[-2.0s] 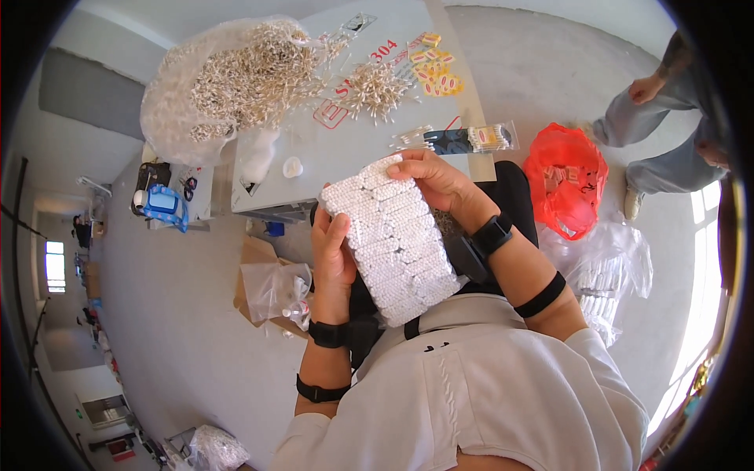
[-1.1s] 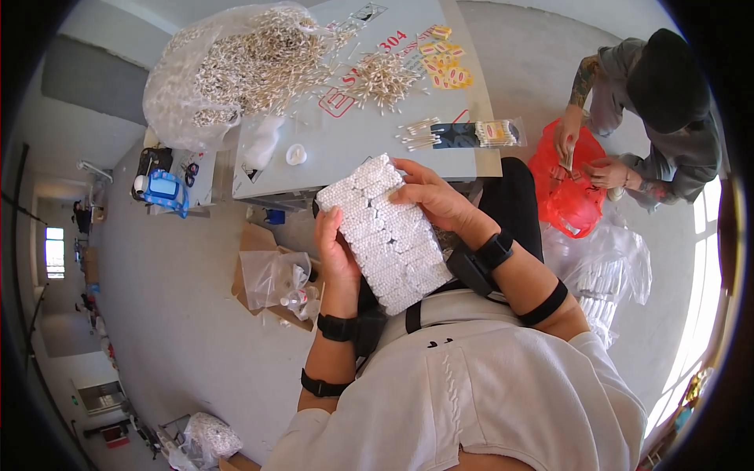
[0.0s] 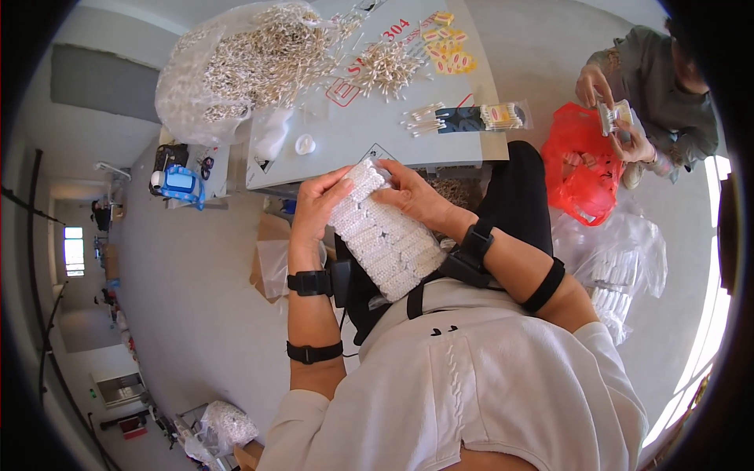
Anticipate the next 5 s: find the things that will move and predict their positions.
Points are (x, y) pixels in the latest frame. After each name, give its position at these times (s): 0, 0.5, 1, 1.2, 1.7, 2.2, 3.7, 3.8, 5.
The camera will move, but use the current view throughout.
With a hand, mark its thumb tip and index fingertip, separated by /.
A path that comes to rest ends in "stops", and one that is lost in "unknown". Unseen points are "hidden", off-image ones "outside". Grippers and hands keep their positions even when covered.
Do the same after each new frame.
clear zip bag of cotton swab packs: (384, 232) (383, 234) (382, 230) (381, 230) (382, 230) (382, 228) (393, 176) (393, 176) (421, 177)
left hand: (352, 184)/(355, 171) (348, 185)/(349, 169) (358, 194)/(354, 172) (358, 194)/(353, 172) (356, 184)/(352, 172) (363, 198)/(350, 167) (350, 165)/(351, 148) (351, 165)/(351, 148) (384, 173)/(382, 162)
right hand: (374, 196)/(373, 166) (372, 203)/(371, 168) (380, 190)/(379, 165) (376, 177)/(377, 165) (368, 171)/(367, 172) (377, 214)/(373, 162) (449, 172)/(439, 142) (449, 171)/(438, 142) (466, 161)/(456, 159)

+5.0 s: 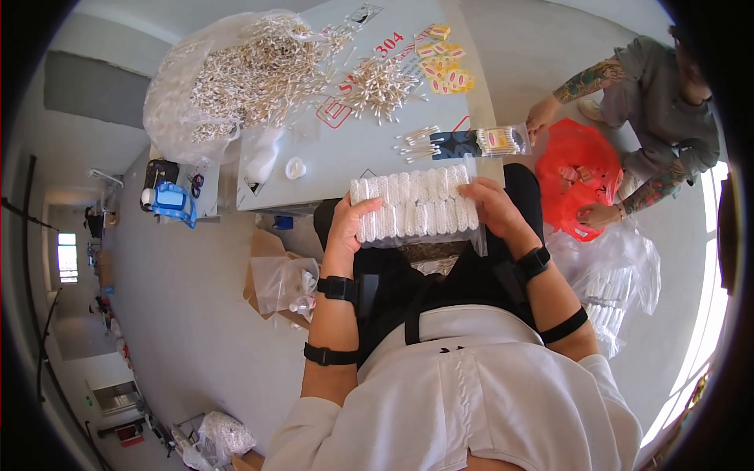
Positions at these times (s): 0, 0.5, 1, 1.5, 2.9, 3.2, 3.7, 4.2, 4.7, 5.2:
clear zip bag of cotton swab packs: (416, 205) (407, 185) (395, 133) (407, 170) (400, 174) (398, 172) stops
left hand: (378, 201)/(375, 187) (373, 180)/(372, 175) (363, 136)/(360, 128) (371, 175)/(353, 141) (352, 178)/(359, 146) (351, 174)/(359, 146) (371, 173)/(349, 145) (407, 177)/(396, 151) (464, 199)/(459, 190) (461, 196)/(457, 193)
right hand: (462, 189)/(452, 185) (448, 161)/(448, 171) (440, 116)/(438, 118) (465, 152)/(457, 139) (455, 162)/(453, 157) (454, 167)/(453, 164) (462, 168)/(465, 173) (457, 173)/(460, 183) (459, 184)/(460, 191) (460, 188)/(458, 193)

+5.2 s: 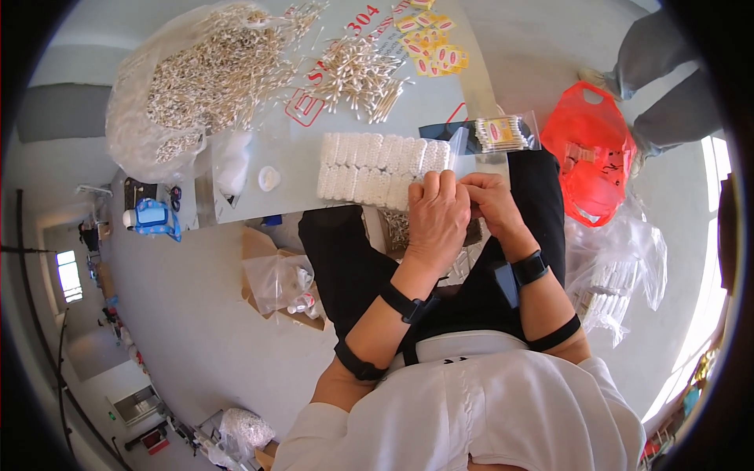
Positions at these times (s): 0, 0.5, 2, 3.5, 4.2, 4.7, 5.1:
clear zip bag of cotton swab packs: (386, 170) (378, 164) (384, 167) (380, 163) (386, 154) (392, 153) (395, 156)
left hand: (459, 202)/(455, 199) (445, 190)/(442, 184) (448, 197)/(448, 190) (442, 184)/(446, 175) (382, 156)/(374, 158) (383, 150)/(378, 152) (387, 149)/(383, 153)
right hand: (458, 188)/(456, 194) (437, 184)/(434, 188) (450, 185)/(447, 186) (445, 171)/(446, 183) (388, 130)/(396, 152) (391, 124)/(395, 146) (384, 131)/(398, 151)

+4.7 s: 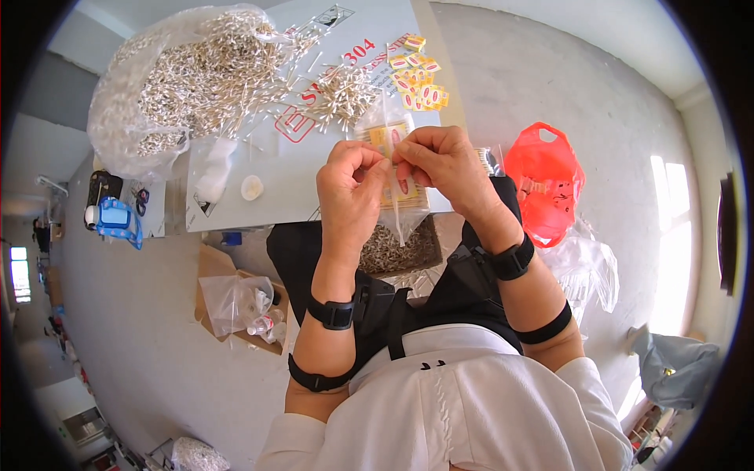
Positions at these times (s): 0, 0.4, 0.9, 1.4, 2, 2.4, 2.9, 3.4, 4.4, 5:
clear zip bag of cotton swab packs: (395, 167) (396, 170) (395, 167) (399, 168) (397, 172) (396, 180) (393, 182) (401, 180) (400, 188) (394, 168)
left hand: (387, 164)/(382, 165) (389, 164)/(386, 167) (384, 160)/(376, 166) (388, 155)/(377, 160) (385, 153)/(375, 169) (384, 151)/(378, 168) (387, 152)/(381, 168) (395, 149)/(383, 167) (396, 169)/(394, 177) (329, 159)/(330, 169)
right hand: (398, 143)/(397, 162) (390, 148)/(398, 166) (395, 151)/(403, 166) (399, 151)/(405, 166) (400, 158)/(407, 170) (387, 155)/(399, 170) (391, 166)/(398, 176) (401, 164)/(401, 176) (400, 165)/(407, 178) (454, 144)/(458, 157)

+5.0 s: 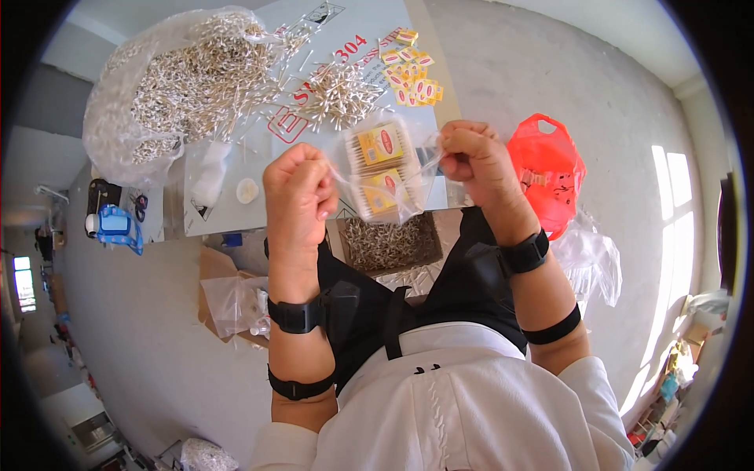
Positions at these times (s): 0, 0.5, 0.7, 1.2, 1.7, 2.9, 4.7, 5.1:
clear zip bag of cotton swab packs: (384, 168) (398, 160) (410, 161) (391, 151) (359, 147) (320, 92) (320, 188) (345, 172)
left hand: (318, 161)/(318, 173) (371, 176)/(365, 168) (348, 176)/(346, 144) (357, 170)/(351, 167) (294, 116)/(299, 135) (265, 54)/(268, 57) (234, 218)/(251, 233) (266, 191)/(276, 206)
right hand: (446, 140)/(451, 154) (414, 147)/(426, 120) (436, 141)/(418, 134) (464, 162)/(422, 155) (403, 205)/(400, 180) (356, 226)/(352, 205) (375, 118)/(371, 134) (393, 124)/(404, 122)

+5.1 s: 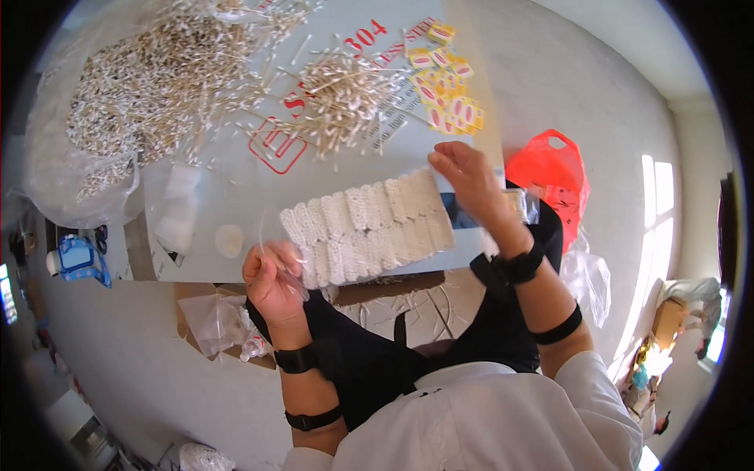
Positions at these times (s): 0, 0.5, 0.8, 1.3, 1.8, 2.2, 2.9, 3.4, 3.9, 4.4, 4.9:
clear zip bag of cotton swab packs: (368, 230) (369, 227) (392, 211) (379, 213) (388, 216) (423, 204) (413, 209) (416, 218) (412, 216) (413, 217) (416, 222)
left hand: (264, 262)/(277, 275) (298, 260)/(283, 238) (336, 285)/(327, 250) (329, 250)/(294, 215) (344, 236)/(304, 202) (350, 223)/(317, 194) (297, 252)/(289, 230) (360, 240)/(331, 218) (401, 258)/(384, 219) (430, 274)/(429, 224) (377, 242)/(347, 208)
right hand: (426, 159)/(435, 152) (433, 183)/(439, 159) (453, 174)/(452, 153) (449, 171)/(447, 156) (446, 182)/(451, 160) (347, 242)/(378, 219) (477, 207)/(469, 217) (473, 225)/(472, 219) (470, 221)/(475, 216) (482, 221)/(481, 219) (491, 216)/(481, 220)

